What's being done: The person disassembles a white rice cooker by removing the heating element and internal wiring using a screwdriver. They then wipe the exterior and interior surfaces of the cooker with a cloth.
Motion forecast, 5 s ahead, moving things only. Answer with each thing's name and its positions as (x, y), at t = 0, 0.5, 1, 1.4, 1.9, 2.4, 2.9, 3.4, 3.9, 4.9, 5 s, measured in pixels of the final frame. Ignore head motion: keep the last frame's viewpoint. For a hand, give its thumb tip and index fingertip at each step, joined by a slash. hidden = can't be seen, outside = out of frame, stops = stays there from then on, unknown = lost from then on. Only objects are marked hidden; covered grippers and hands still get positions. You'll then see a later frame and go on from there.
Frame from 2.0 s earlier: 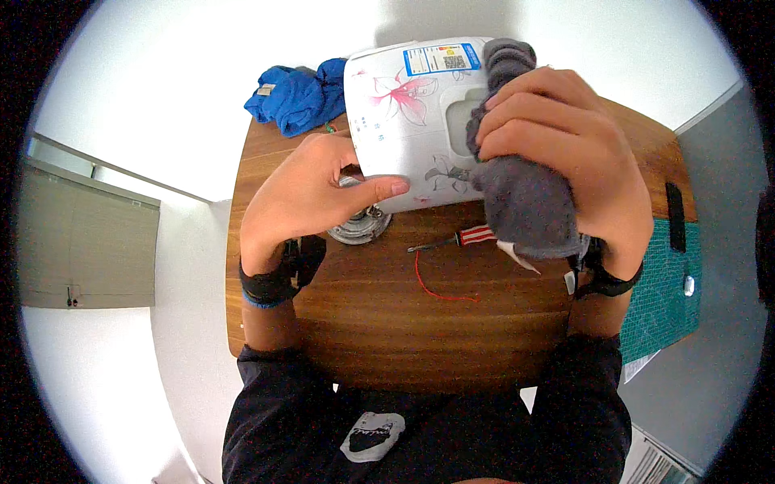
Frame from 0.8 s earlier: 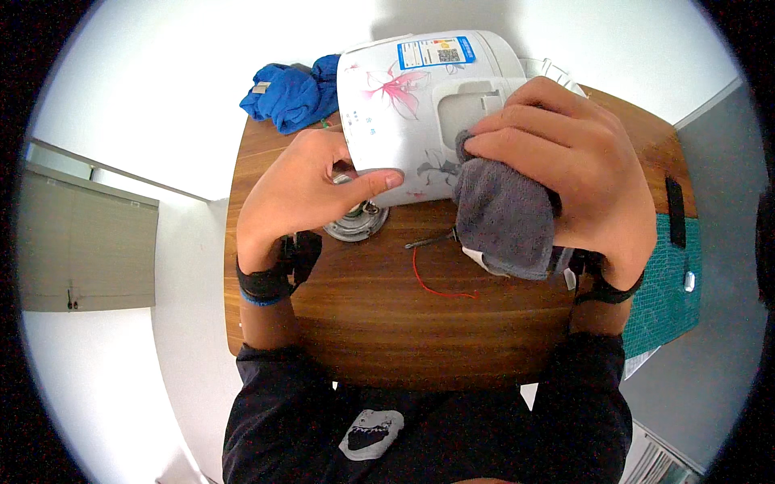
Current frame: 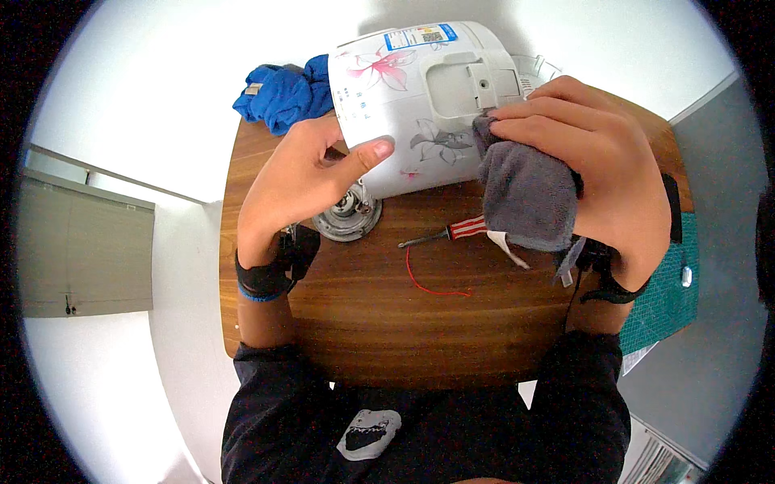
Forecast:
white floral rice cooker: (424, 109) (415, 106) (414, 111) (419, 113) (413, 116) (419, 115) (431, 109) (413, 101) (408, 102) (403, 82) (406, 79)
white rice cooker lid: (504, 79) (488, 38) (488, 39) (500, 53) (487, 43) (497, 43) (510, 101) (475, 109) (434, 133) (418, 135) (412, 130)
dark grey cloth: (528, 194) (480, 148) (499, 140) (527, 143) (503, 161) (498, 170) (568, 142) (522, 127) (498, 165) (514, 196) (521, 185)
left hand: (392, 146)/(384, 140) (388, 160)/(389, 146) (381, 171)/(381, 152) (384, 170)/(384, 151) (383, 173)/(384, 153) (387, 176)/(389, 154) (381, 167)/(384, 142) (355, 158)/(340, 101) (396, 187)/(392, 74) (355, 168)/(357, 74) (344, 165)/(352, 71)
right hand: (530, 186)/(508, 123) (495, 147)/(478, 82) (499, 137)/(486, 70) (523, 131)/(519, 81) (499, 151)/(480, 94) (506, 166)/(496, 115) (565, 131)/(552, 76) (525, 131)/(517, 68) (496, 137)/(484, 93) (506, 173)/(476, 148) (518, 164)/(491, 140)

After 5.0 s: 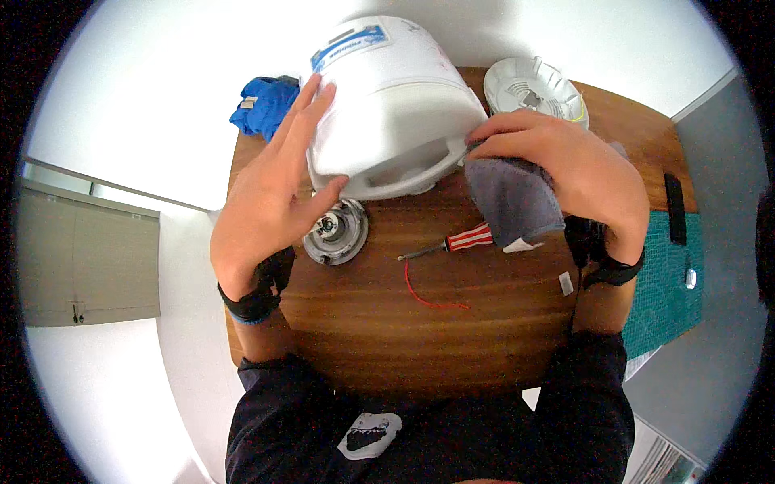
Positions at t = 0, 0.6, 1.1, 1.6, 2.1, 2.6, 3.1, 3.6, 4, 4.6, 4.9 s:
white floral rice cooker: (387, 99) (389, 93) (380, 83) (388, 71) (411, 82) (416, 88) stops
white rice cooker lid: (400, 148) (391, 129) (373, 133) (367, 147) (381, 209) (359, 219) (344, 234) (351, 228) (353, 222) (349, 222) (345, 221)
dark grey cloth: (513, 198) (496, 183) (492, 181) (464, 128) (507, 128) (410, 234) (379, 216) (397, 218) (393, 219) (398, 209) (382, 202)
left hand: (335, 184)/(336, 91) (403, 196)/(408, 173) (422, 179)/(395, 169) (409, 208)/(391, 196) (376, 276)/(383, 255) (362, 288)/(373, 261) (342, 270)/(286, 143) (369, 282)/(327, 128) (361, 305)/(326, 125) (366, 313)/(328, 123) (360, 310)/(319, 125)
right hand: (509, 177)/(481, 153) (519, 162)/(487, 132) (513, 158)/(486, 126) (478, 133)/(462, 75) (506, 116)/(510, 73) (428, 243)/(391, 204) (396, 241)/(353, 180) (396, 230)/(381, 188) (419, 222)/(371, 182) (416, 211)/(388, 180) (405, 204)/(375, 171)

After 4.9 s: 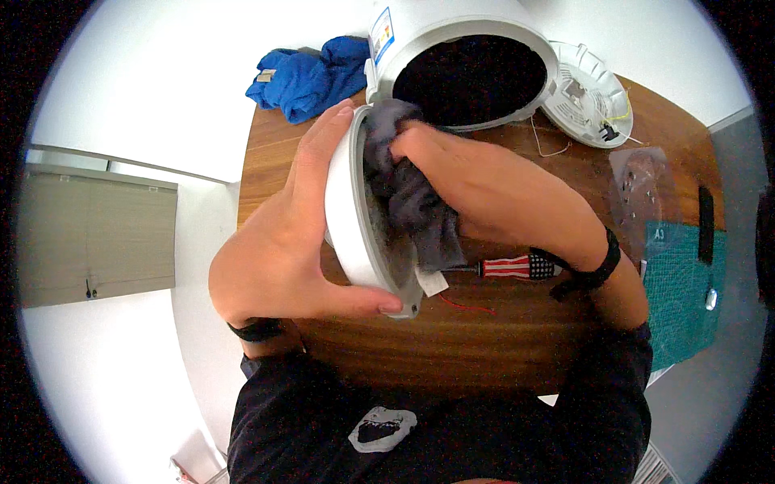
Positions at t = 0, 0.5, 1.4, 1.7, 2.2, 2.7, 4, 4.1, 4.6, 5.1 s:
white rice cooker lid: (369, 213) (376, 213) (376, 215) (375, 214) (380, 217) (386, 220) (385, 218) (388, 216) (369, 217) (376, 222)
dark grey cloth: (414, 194) (434, 185) (429, 207) (416, 181) (452, 193) (452, 193) (452, 193) (452, 193) (420, 219) (408, 203)
stars-and-stripes screwdriver: (496, 267) (496, 267) (496, 267) (496, 267) (496, 267) (479, 371) (564, 203) stops
right hand: (438, 195)/(406, 156) (467, 231)/(425, 207) (444, 196)/(413, 172) (452, 185)/(415, 157) (477, 279)/(445, 280) (458, 361)/(457, 347) (505, 151)/(497, 124) (475, 179)/(462, 119) (443, 236)/(418, 160) (426, 217)/(404, 154)

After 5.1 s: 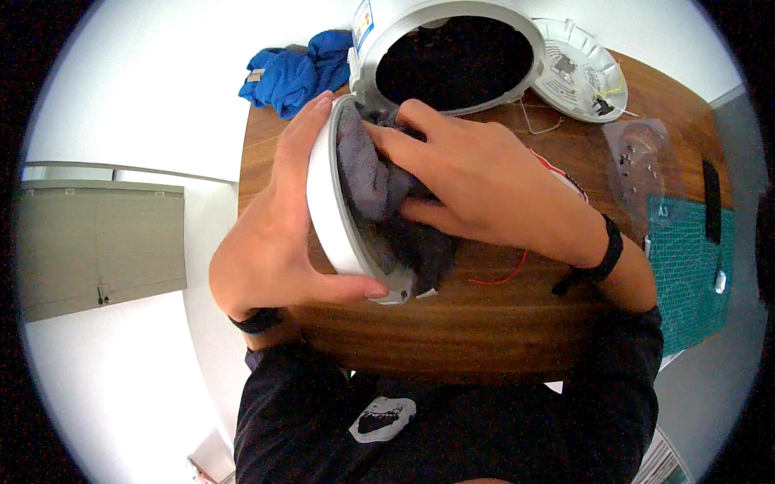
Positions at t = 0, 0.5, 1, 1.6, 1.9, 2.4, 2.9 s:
dark grey cloth: (387, 188) (401, 184) (428, 206) (439, 230) (425, 233) (404, 230) (409, 198)
right hand: (408, 201)/(379, 140) (419, 188)/(388, 127) (443, 206)/(416, 158) (453, 215)/(453, 200) (449, 263)/(451, 248) (437, 236)/(394, 206) (438, 209)/(383, 140)

